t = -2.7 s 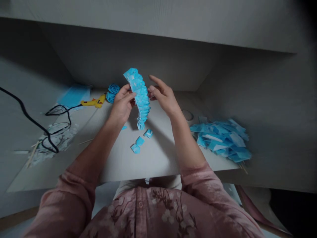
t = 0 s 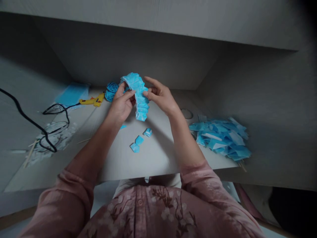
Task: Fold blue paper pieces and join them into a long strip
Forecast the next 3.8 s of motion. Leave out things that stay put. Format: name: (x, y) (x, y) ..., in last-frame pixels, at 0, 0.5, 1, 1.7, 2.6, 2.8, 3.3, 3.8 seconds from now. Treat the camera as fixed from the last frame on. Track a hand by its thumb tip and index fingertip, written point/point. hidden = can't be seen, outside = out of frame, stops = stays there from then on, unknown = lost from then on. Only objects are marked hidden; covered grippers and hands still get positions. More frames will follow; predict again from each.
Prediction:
long pleated blue paper strip: (140, 93) (141, 94) (140, 92) (136, 87) (140, 88) (138, 85) (140, 86) (135, 82)
left hand: (136, 90)/(132, 80) (139, 94)/(135, 80) (134, 87)/(132, 79) (134, 89)/(129, 78) (140, 94)/(134, 80) (138, 91)/(131, 78) (136, 88)/(135, 80) (136, 91)/(128, 74)
right hand: (141, 90)/(141, 78) (141, 90)/(142, 78) (141, 90)/(142, 77) (144, 89)/(143, 76) (141, 90)/(141, 78) (145, 85)/(145, 74) (142, 89)/(143, 76) (144, 87)/(145, 73)

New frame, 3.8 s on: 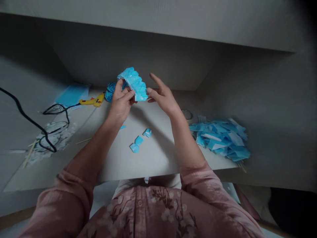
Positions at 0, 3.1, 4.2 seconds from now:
long pleated blue paper strip: (135, 82) (148, 103) (147, 104)
left hand: (136, 91)/(128, 75) (137, 105)/(138, 101) (139, 120)/(141, 120)
right hand: (145, 87)/(145, 73) (150, 119)/(149, 109) unknown

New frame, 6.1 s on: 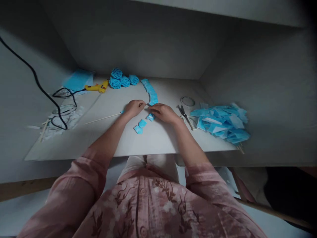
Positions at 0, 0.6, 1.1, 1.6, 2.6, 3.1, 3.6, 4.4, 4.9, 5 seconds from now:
small folded blue paper petal: (151, 117) (149, 108) (153, 102) (154, 103) (150, 99) (148, 99) (149, 99) (151, 98) (153, 101) (153, 101)
left hand: (143, 105)/(146, 106) (151, 102)/(148, 109) (152, 103)/(150, 106) (154, 102)/(150, 105) (153, 102)/(150, 103) (151, 102)/(146, 104) (152, 103)/(147, 106) (148, 101)/(150, 101) stops
right hand: (153, 111)/(147, 109) (154, 109)/(154, 108) (158, 96)/(154, 95) (153, 100)/(153, 95) (151, 101)/(154, 104) stops

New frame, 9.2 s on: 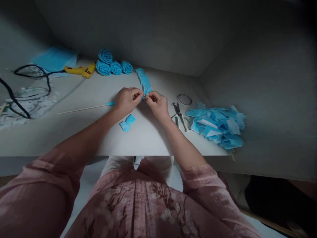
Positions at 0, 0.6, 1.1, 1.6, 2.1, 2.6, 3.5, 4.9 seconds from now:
small folded blue paper petal: (145, 95) (145, 95) (147, 88) (146, 89) (143, 89) (142, 93) (137, 94) (140, 99)
small white tape backing scrap: hidden hidden (131, 81) (67, 77) hidden hidden hidden hidden
left hand: (141, 96)/(142, 99) (141, 97)/(143, 97) (125, 83)/(127, 83) (67, 69)/(64, 75) (120, 78)/(121, 80) (140, 91)/(138, 93) (136, 92)/(133, 94) (140, 97)/(135, 100)
right hand: (141, 94)/(146, 100) (142, 94)/(145, 100) (147, 91)/(150, 98) (147, 92)/(149, 97) (143, 94)/(147, 99) (148, 92)/(145, 95) (147, 87)/(146, 95) (140, 98)/(144, 102)

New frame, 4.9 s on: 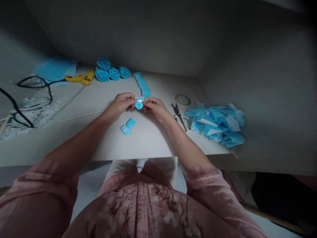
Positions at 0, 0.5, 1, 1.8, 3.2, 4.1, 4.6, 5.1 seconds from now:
small folded blue paper petal: (139, 102) (141, 100) (141, 101) (140, 102) (140, 102) (143, 97) (142, 98) (137, 106)
right hand: (139, 101)/(143, 105) (142, 98)/(145, 102) (139, 98)/(144, 103) (140, 101)/(141, 105) (141, 101)/(143, 104) (144, 95)/(147, 100) (143, 96)/(146, 101) (137, 103)/(141, 107)

